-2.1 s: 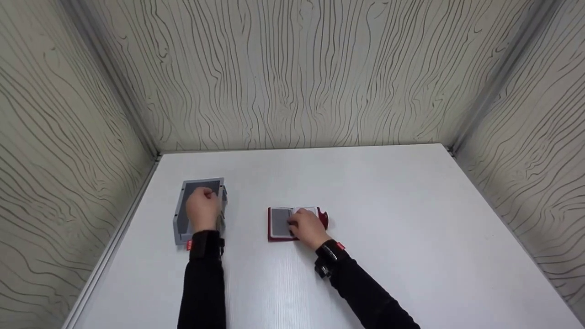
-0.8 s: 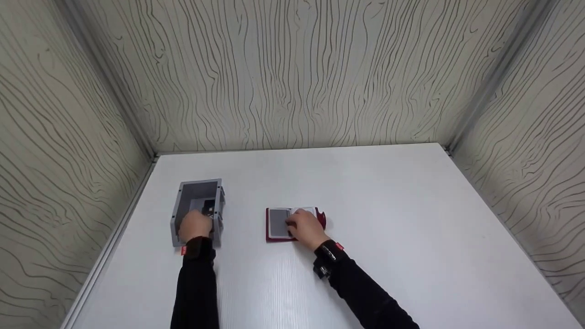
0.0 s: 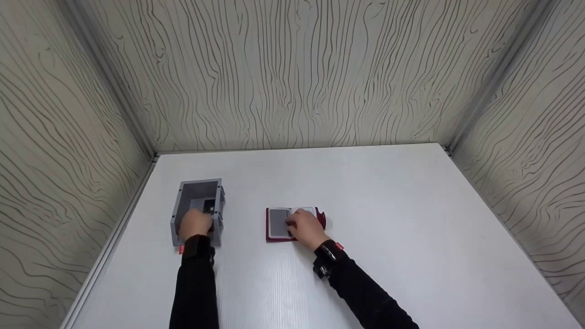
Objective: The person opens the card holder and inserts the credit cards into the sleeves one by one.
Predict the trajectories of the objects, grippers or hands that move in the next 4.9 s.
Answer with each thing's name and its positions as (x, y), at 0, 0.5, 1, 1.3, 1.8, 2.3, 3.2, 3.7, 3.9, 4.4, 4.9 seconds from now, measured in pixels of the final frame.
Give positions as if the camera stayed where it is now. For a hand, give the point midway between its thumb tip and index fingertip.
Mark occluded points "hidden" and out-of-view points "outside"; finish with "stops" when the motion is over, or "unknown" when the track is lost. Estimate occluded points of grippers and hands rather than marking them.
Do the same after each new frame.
black VIP card: (208, 207) (209, 208) (208, 207) (205, 202) (203, 187) (228, 188) (266, 198) (283, 205) (288, 207) (291, 210) (296, 207)
left hand: (213, 228) (212, 223) (213, 221) (206, 212) (204, 198) (227, 194) (265, 205) (282, 213) (287, 214) (290, 218) (285, 216)
right hand: (294, 232) (294, 233) (294, 233) (294, 232) (294, 232) (294, 232) (302, 216) (303, 210) (304, 210) (306, 211) (311, 207)

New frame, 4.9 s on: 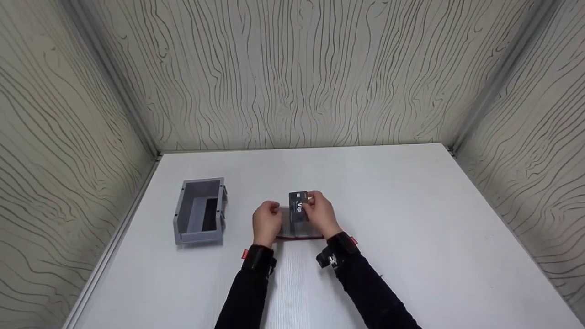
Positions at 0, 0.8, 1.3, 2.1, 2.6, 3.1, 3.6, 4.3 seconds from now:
black VIP card: (298, 207) (303, 212) (303, 214) (301, 217) (299, 219) (296, 220) (289, 221) (284, 220)
left hand: (286, 215) (275, 223) (277, 226) stops
right hand: (313, 207) (317, 212) (317, 215) (315, 218) (313, 221) (310, 222) (304, 223) (301, 225)

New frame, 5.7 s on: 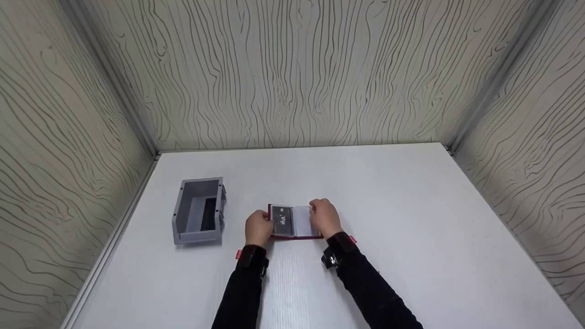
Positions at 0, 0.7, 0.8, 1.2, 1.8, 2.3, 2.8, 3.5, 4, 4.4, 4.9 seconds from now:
left hand: (278, 227) (278, 227) (278, 227) (277, 227) (278, 227) (278, 227) (277, 227) (276, 224) (273, 221) (265, 209) (241, 194)
right hand: (318, 215) (320, 220) (319, 220) (318, 220) (316, 222) (309, 224) (302, 227) stops

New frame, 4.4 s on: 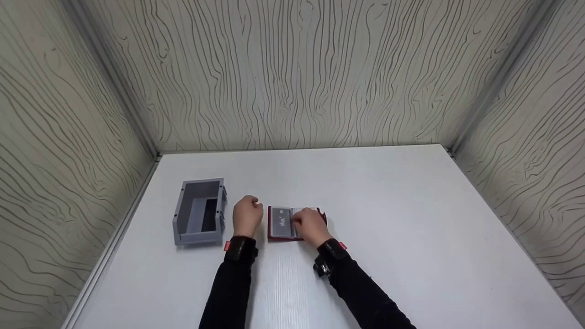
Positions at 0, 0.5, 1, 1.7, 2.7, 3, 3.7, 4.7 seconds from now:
plain black card: (209, 215) (209, 215) (209, 215) (209, 215) (209, 215) (210, 206) (210, 207) (203, 191)
left hand: (266, 210) (242, 195) (220, 203) (215, 221) (215, 225) (215, 225) (214, 222) (204, 201)

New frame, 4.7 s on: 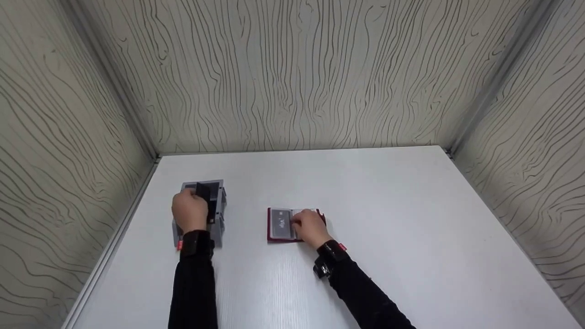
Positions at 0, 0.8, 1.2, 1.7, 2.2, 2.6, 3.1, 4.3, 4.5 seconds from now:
plain black card: (204, 193) (224, 190) (243, 198) (259, 208) (275, 217) (282, 220) (285, 221) (297, 214) (298, 215)
left hand: (203, 203) (222, 193) (241, 201) (257, 211) (273, 219) (281, 223) (285, 225) (277, 226) (275, 227)
right hand: (299, 231) (300, 229) (303, 224) (302, 223) (301, 223) (301, 223) (300, 223) (311, 216) (313, 216)

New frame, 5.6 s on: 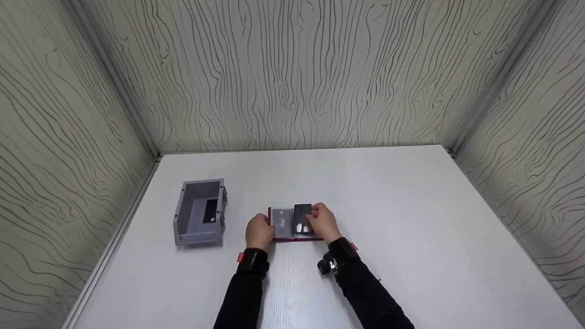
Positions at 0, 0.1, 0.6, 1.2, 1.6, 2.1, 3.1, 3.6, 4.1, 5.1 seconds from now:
plain black card: (303, 218) (302, 219) (299, 222) (293, 223) (289, 222) (284, 223) stops
right hand: (316, 220) (316, 221) (313, 223) (308, 224) (305, 225) (302, 227) (302, 225) (310, 219) (318, 217) (324, 224)

